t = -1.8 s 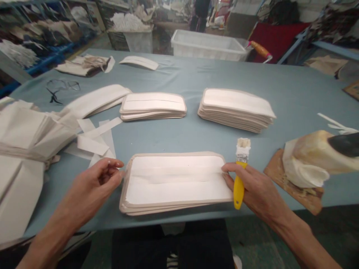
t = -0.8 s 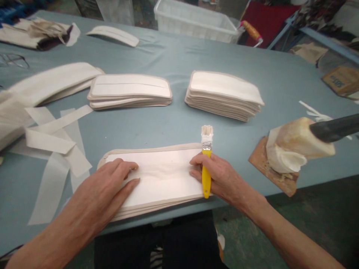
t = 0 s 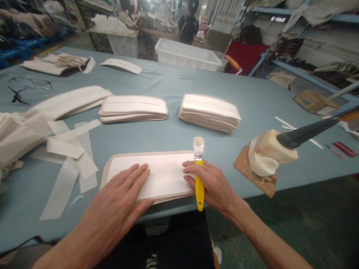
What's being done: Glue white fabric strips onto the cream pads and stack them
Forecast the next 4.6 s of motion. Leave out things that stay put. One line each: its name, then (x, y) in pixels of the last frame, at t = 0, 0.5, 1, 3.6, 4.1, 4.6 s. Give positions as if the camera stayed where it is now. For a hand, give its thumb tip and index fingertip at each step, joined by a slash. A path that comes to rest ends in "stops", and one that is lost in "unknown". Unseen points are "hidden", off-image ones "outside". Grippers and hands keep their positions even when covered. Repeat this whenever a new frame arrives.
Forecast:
yellow-handled glue brush: (199, 173) (177, 188) (198, 184) (252, 125) (258, 108) (249, 157)
cream pad with white panel: (156, 176) (156, 176) (156, 176) (189, 113) (211, 109) (211, 109)
white fabric strip: (162, 173) (162, 173) (162, 173) (189, 111) (211, 108) (211, 108)
left hand: (150, 200)/(151, 173) (164, 210)/(160, 176) (141, 211)/(135, 177) (153, 112)/(148, 107) (180, 89)/(175, 91) (114, 116)/(108, 118)
right hand: (187, 177)/(184, 177) (164, 197)/(163, 183) (185, 191)/(187, 178) (243, 118)/(238, 122) (249, 106)/(249, 107) (230, 154)/(225, 148)

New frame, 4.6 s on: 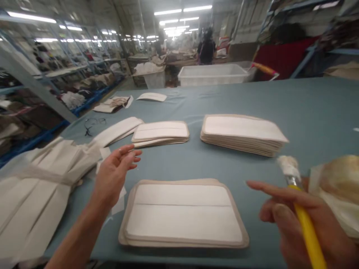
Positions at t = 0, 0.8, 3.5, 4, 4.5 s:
yellow-handled glue brush: (303, 213) (154, 209) hidden hidden (180, 245)
white fabric strip: (98, 210) (98, 210) (98, 210) (96, 219) (118, 212)
left hand: (138, 151)/(136, 148) (125, 235)/(128, 233) (99, 232)/(104, 227) (102, 195)/(98, 203) (119, 210)/(126, 205)
right hand: (269, 201)/(261, 188) (144, 196)/(152, 209) unknown

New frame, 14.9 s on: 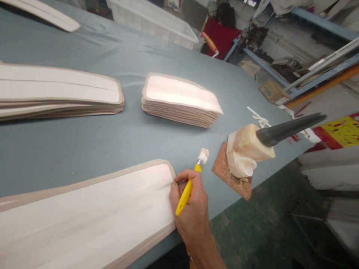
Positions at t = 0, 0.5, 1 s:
white fabric strip: (84, 226) (80, 221) (102, 218)
right hand: (177, 183)/(178, 180) (178, 181)/(178, 178) (164, 182)/(177, 176)

